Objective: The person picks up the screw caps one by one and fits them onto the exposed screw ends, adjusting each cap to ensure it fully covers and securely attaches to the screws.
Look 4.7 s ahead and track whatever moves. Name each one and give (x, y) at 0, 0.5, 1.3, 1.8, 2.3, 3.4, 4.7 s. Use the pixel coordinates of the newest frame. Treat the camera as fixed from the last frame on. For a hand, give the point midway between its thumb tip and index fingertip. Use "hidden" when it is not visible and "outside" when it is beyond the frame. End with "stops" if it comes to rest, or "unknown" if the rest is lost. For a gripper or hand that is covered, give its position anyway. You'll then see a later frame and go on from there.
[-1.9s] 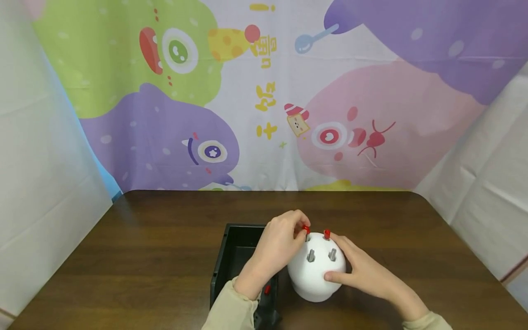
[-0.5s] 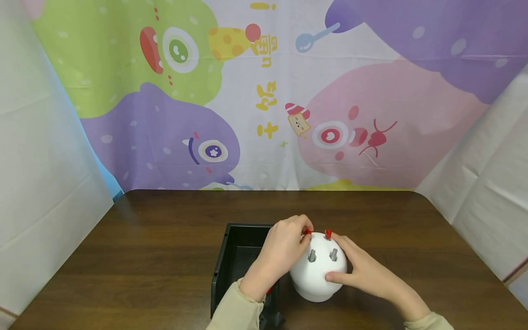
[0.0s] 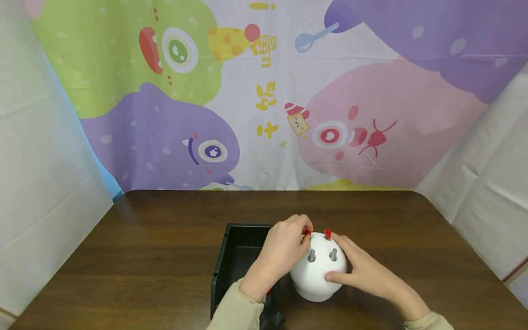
left hand: (306, 229) (304, 229) (295, 228) (284, 230) (267, 233) (265, 257) (261, 275)

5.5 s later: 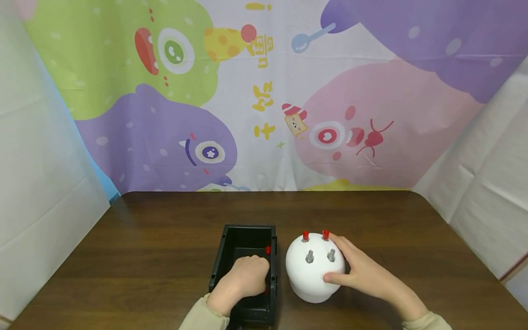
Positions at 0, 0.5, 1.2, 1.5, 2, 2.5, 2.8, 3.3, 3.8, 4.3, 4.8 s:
red screw cap: (267, 290) (267, 290) (267, 288) (267, 288) (267, 287) hidden hidden hidden hidden hidden (279, 253)
left hand: (260, 278) (259, 279) (260, 278) (261, 279) (260, 277) (260, 276) (259, 277) (258, 273) (258, 266) (267, 253) (276, 249)

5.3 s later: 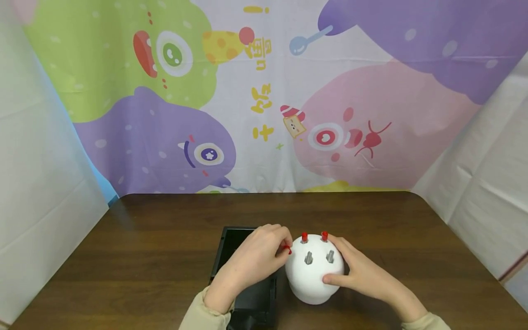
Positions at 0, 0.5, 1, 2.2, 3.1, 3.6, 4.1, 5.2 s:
red screw cap: (287, 251) (297, 247) (303, 247) (308, 247) (309, 248) (309, 248) (309, 249) (309, 252)

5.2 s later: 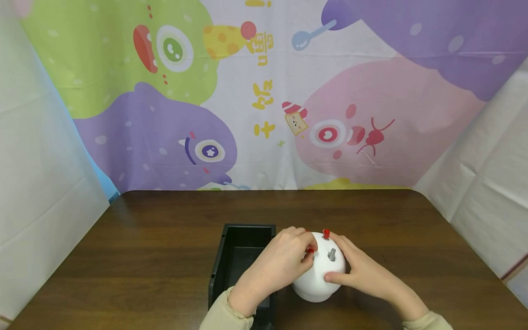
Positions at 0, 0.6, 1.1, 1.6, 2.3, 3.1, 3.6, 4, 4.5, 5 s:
left hand: (307, 248) (308, 248) (304, 244) (286, 231) (267, 228) (268, 234) (267, 236) (265, 242) (265, 243) (262, 252)

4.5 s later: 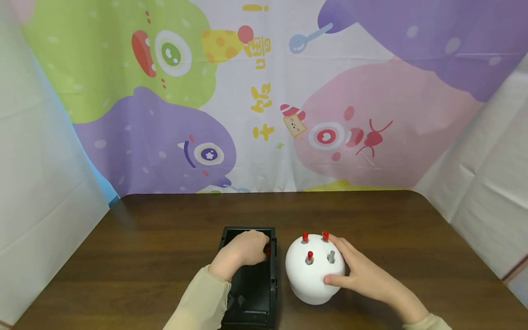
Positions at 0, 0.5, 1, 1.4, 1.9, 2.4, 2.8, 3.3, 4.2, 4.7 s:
left hand: (264, 246) (261, 254) (260, 254) (260, 256) (259, 261) (258, 262) (258, 263) (257, 261) (257, 251) (267, 248)

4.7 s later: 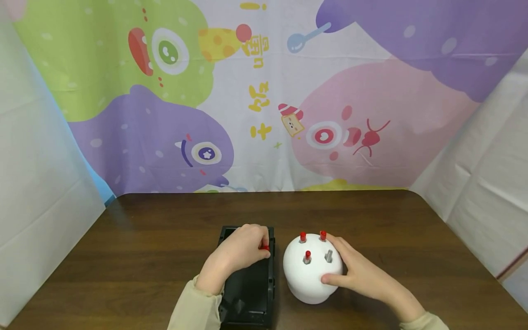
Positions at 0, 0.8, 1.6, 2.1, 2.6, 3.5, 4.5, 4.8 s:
red screw cap: (266, 247) (285, 242) (310, 244) (320, 246) (327, 248) stops
left hand: (265, 247) (285, 240) (305, 241) (313, 242) (320, 243) (324, 243) stops

